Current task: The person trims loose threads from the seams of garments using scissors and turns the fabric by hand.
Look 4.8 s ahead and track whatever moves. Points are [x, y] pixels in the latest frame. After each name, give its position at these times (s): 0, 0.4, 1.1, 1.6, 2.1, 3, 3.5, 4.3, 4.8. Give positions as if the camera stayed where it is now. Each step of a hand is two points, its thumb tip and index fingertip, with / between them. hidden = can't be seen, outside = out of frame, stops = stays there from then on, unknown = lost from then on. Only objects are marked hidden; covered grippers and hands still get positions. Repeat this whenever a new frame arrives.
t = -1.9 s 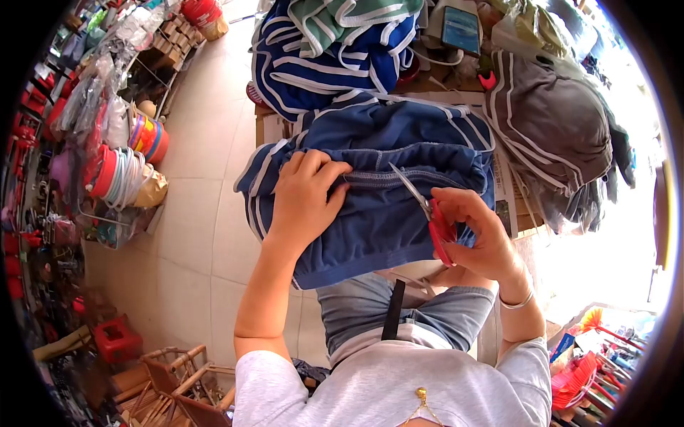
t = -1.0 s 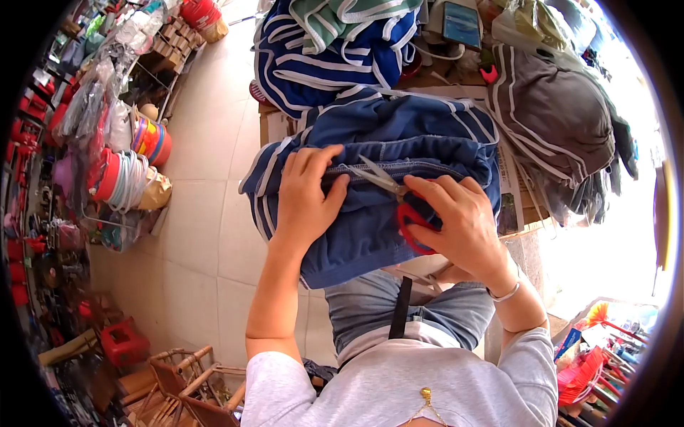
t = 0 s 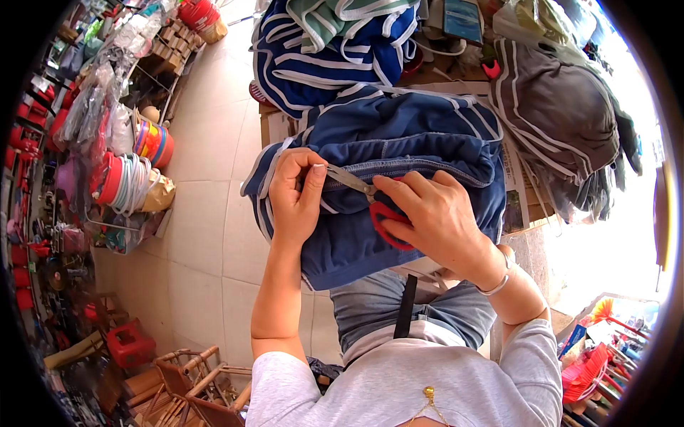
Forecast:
red-handled scissors: [375, 199] [382, 200] [482, 217] [475, 225] [470, 226] [373, 247] [354, 230] [384, 221] [407, 202]
left hand: [320, 163]/[321, 166] [314, 163]/[314, 166] [519, 332]/[537, 323] [422, 231]/[426, 235] [325, 188]/[318, 184] [301, 195]/[301, 195] [303, 196]/[303, 195] [304, 186]/[302, 186] [318, 176]/[312, 170]
right hand: [388, 222]/[382, 182] [395, 223]/[389, 184] [462, 242]/[484, 199] [468, 247]/[483, 212] [465, 252]/[476, 213] [380, 271]/[364, 242] [358, 224]/[340, 228] [393, 221]/[367, 221] [429, 188]/[391, 199]

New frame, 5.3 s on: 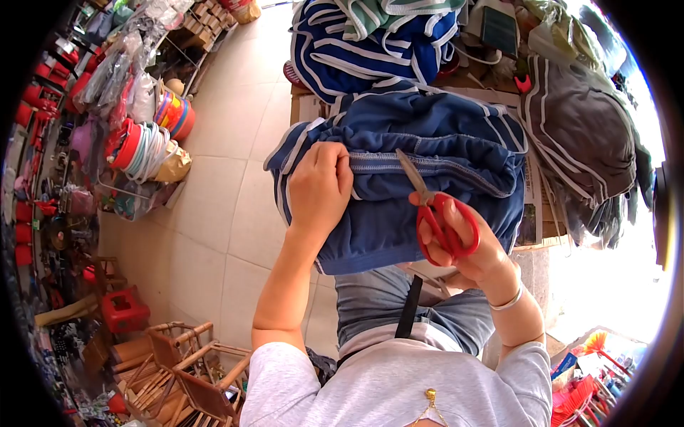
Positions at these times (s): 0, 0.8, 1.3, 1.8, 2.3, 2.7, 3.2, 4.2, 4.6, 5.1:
red-handled scissors: [430, 205] [398, 218] [394, 212] [371, 199] [374, 198] [384, 210] [413, 223] [410, 219] [407, 218] [398, 213]
left hand: [344, 158]/[341, 156] [341, 157]/[340, 150] [324, 153]/[328, 154] [323, 153]/[323, 155] [326, 159]/[327, 162] [325, 159]/[326, 160] [352, 163]/[348, 154] [362, 161]/[357, 155] [332, 150]/[334, 151] [349, 156]/[345, 152]
right hand: [455, 196]/[413, 201] [416, 216]/[380, 214] [415, 204]/[374, 212] [389, 177]/[353, 208] [387, 178]/[355, 201] [400, 196]/[365, 215] [446, 210]/[388, 231] [436, 200]/[386, 230] [434, 197]/[383, 228] [423, 190]/[375, 223]

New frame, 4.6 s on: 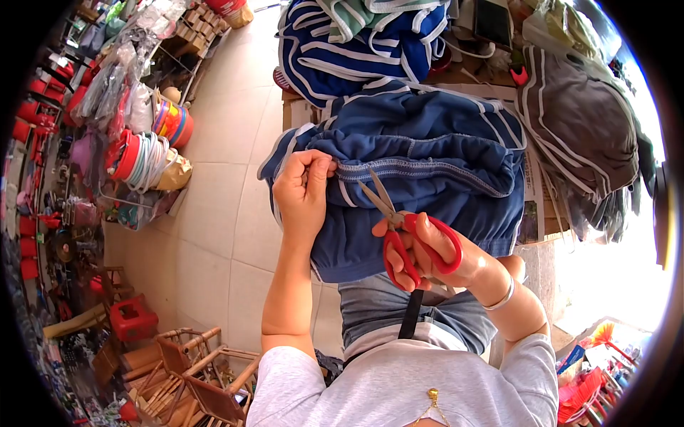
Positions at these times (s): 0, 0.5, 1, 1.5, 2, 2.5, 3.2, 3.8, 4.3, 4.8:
red-handled scissors: [401, 225] [390, 220] [385, 223] [361, 209] [382, 240] [434, 293] [461, 322] [462, 314] [464, 306] [470, 303]
navy shorts with white trim: [403, 155] [401, 155] [402, 154] [399, 155] [418, 141] stops
left hand: [323, 157]/[325, 158] [340, 163]/[337, 159] [310, 159]/[315, 161] [309, 165]/[312, 165] [296, 167]/[301, 168] [517, 308]/[519, 305] [551, 334]/[562, 331] [508, 276]/[516, 276] [474, 247]/[480, 238] [474, 246]/[482, 236]
right hand: [426, 203]/[377, 235] [415, 197]/[369, 230] [408, 200]/[364, 234] [371, 192]/[344, 220] [400, 243]/[363, 248] [436, 304]/[426, 305] [460, 310]/[455, 312] [465, 310]/[446, 310] [466, 302]/[449, 303] [474, 298]/[458, 299]

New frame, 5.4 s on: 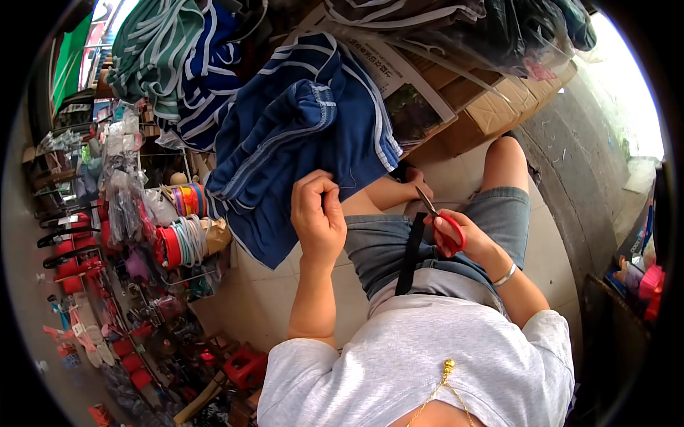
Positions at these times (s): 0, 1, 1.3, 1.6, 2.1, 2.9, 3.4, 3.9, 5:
red-handled scissors: [440, 221] [447, 242] [449, 247] [443, 243] [423, 242] [468, 223] [471, 225] [461, 212] [445, 186]
left hand: [332, 184]/[330, 187] [504, 229]/[525, 212] [495, 238]/[488, 230] [460, 232]/[459, 227] [426, 224]/[428, 219] [435, 235]/[436, 231] [431, 247]/[432, 242] [438, 237]/[439, 232] [417, 229]/[419, 220]
right hand: [436, 217]/[426, 226] [436, 230]/[431, 235] [435, 231]/[430, 237] [433, 232]/[428, 242] [412, 230]/[412, 240] [464, 212]/[454, 219] [469, 215]/[461, 217] [457, 200]/[450, 206] [435, 170]/[434, 180]

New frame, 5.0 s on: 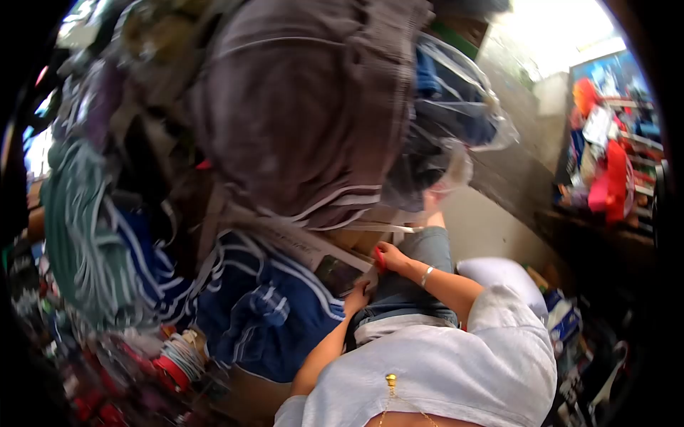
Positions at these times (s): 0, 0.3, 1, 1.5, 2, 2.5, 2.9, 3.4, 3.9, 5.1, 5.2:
red-handled scissors: [378, 256] [386, 255] [342, 317] [297, 300] [272, 310] [285, 301] [204, 261] [246, 249] [246, 242] [250, 209] [251, 206]
navy shorts with white trim: [251, 304] [251, 304] [237, 321] [254, 305] [254, 314] [252, 310] [228, 315] [228, 305] stops
left hand: [371, 293]/[369, 282] [360, 274]/[351, 264] [224, 367]/[204, 364] [256, 367]/[255, 370] [260, 373]/[233, 376] [254, 367]/[232, 368] [192, 367]/[185, 356] [238, 367]/[224, 364] [246, 365]/[239, 363] [246, 373]/[242, 373] [246, 372]/[243, 372]
right hand: [365, 250]/[367, 253] [371, 242]/[370, 242] [330, 320]/[313, 303] [296, 304]/[276, 294] [269, 316]/[252, 291] [290, 310]/[262, 286] [205, 282]/[192, 251] [243, 264]/[226, 239] [242, 259]/[227, 233] [238, 220]/[229, 192] [238, 216]/[229, 188]

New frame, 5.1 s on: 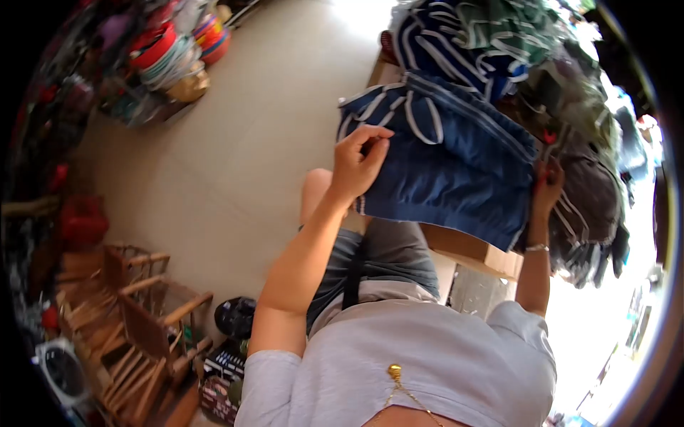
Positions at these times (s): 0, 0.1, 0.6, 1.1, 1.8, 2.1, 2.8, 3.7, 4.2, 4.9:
red-handled scissors: [542, 171] [543, 172] [541, 176] [549, 176] [546, 179] [548, 179] [547, 179] [544, 175] [525, 246] [515, 255]
left hand: [385, 140]/[389, 135] [385, 140]/[388, 135] [385, 143]/[389, 138] [387, 140]/[388, 138] [391, 143]/[393, 139] [389, 142]/[392, 137] [382, 144]/[385, 140] [385, 142]/[387, 136] [393, 220]/[402, 198] [381, 219]/[389, 185]
right hand: [539, 162]/[549, 158] [541, 163]/[551, 158] [539, 167]/[549, 161] [543, 168]/[548, 159] [543, 169]/[548, 162] [543, 169]/[547, 161] [540, 166]/[546, 158] [537, 166]/[545, 157] [501, 253]/[527, 229] [498, 251]/[522, 236]

